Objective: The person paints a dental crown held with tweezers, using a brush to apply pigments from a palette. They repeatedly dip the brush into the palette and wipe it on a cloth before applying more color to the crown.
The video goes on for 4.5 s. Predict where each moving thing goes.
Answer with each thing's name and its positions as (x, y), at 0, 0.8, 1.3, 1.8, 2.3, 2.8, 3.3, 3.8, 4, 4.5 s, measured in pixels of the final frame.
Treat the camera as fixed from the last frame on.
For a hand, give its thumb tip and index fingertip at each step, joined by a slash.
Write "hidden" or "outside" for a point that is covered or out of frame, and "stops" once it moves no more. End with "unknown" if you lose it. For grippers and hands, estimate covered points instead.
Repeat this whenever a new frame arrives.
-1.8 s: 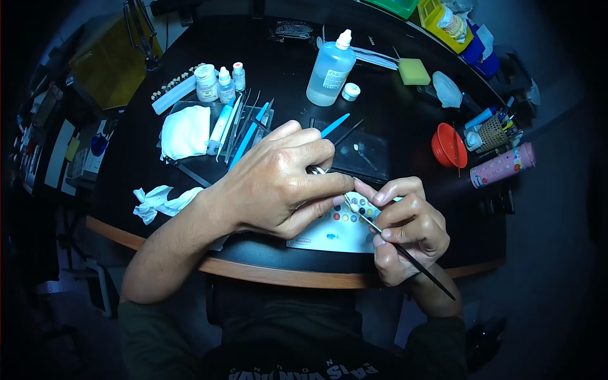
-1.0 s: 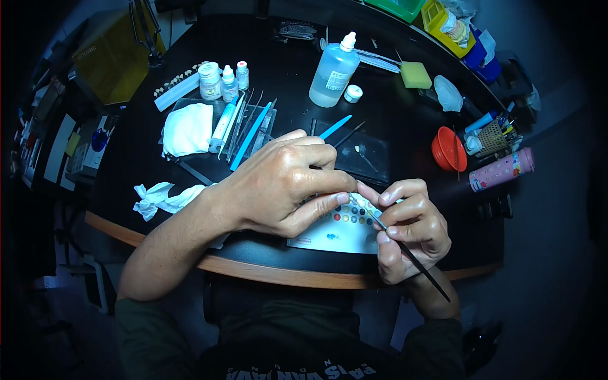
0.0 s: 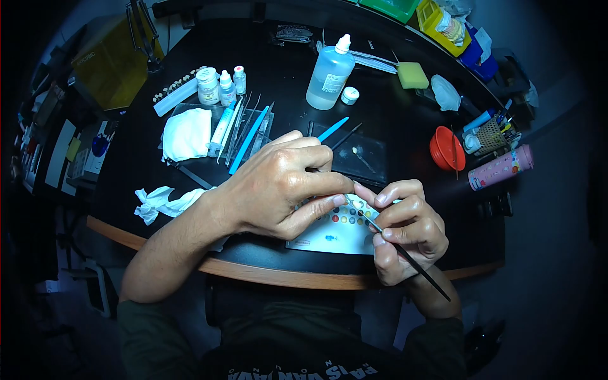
thin black paintbrush: (406, 255) (406, 254) (411, 250) (411, 250) (411, 250) (424, 235) (412, 252) (371, 253) (372, 260) (367, 258)
metal tweezers: hidden (321, 174) (336, 185) (351, 197) (352, 197) (355, 177) (341, 183) (325, 200) (328, 204) (330, 203)
small white dental crown: (357, 204) (354, 210) (361, 203) (362, 197) (362, 197) (366, 175) (363, 155) (352, 155) (355, 163) (355, 165)
left hand: (333, 202)/(343, 189) (331, 204)/(345, 192) (341, 204)/(352, 195) (344, 201)/(352, 197) (343, 200)/(351, 196) (354, 186)/(345, 186) (345, 158)/(363, 188) (327, 154)/(357, 183) (332, 167)/(359, 188) (328, 171)/(352, 191)
right hand: (375, 235)/(387, 235) (376, 233)/(388, 235) (382, 226)/(395, 228) (378, 223)/(396, 227) (380, 223)/(398, 226) (397, 206)/(413, 204) (388, 208)/(410, 199) (344, 210)/(375, 217) (340, 217)/(373, 228) (339, 217)/(363, 226)

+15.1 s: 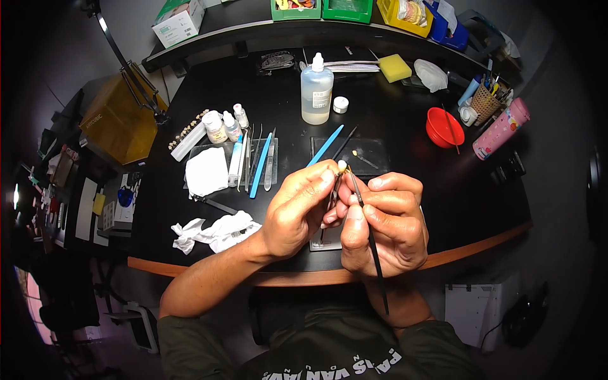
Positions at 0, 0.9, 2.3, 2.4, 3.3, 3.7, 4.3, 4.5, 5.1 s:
thin black paintbrush: (371, 238) (368, 236) (429, 246) (428, 247) (430, 249) (420, 256) (373, 246) stops
metal tweezers: (332, 202) (329, 203) (317, 178) (316, 177) (320, 178) (323, 194) (332, 207) stops
small white dental crown: (342, 165) (339, 163) (323, 141) (321, 139) (322, 142) (332, 150) (345, 171) stops
left hand: (325, 167)/(351, 192) (323, 170)/(346, 191) (303, 150)/(326, 178) (301, 147)/(325, 177) (305, 148)/(326, 177) (314, 157)/(343, 184) (322, 174)/(356, 187) stops
right hand: (343, 210)/(365, 209) (343, 204)/(359, 206) (408, 225)/(414, 227) (407, 233)/(413, 235) (405, 236)/(409, 240) (399, 229)/(409, 228) (341, 212)/(365, 213) (343, 213)/(367, 216) (342, 215)/(365, 219)

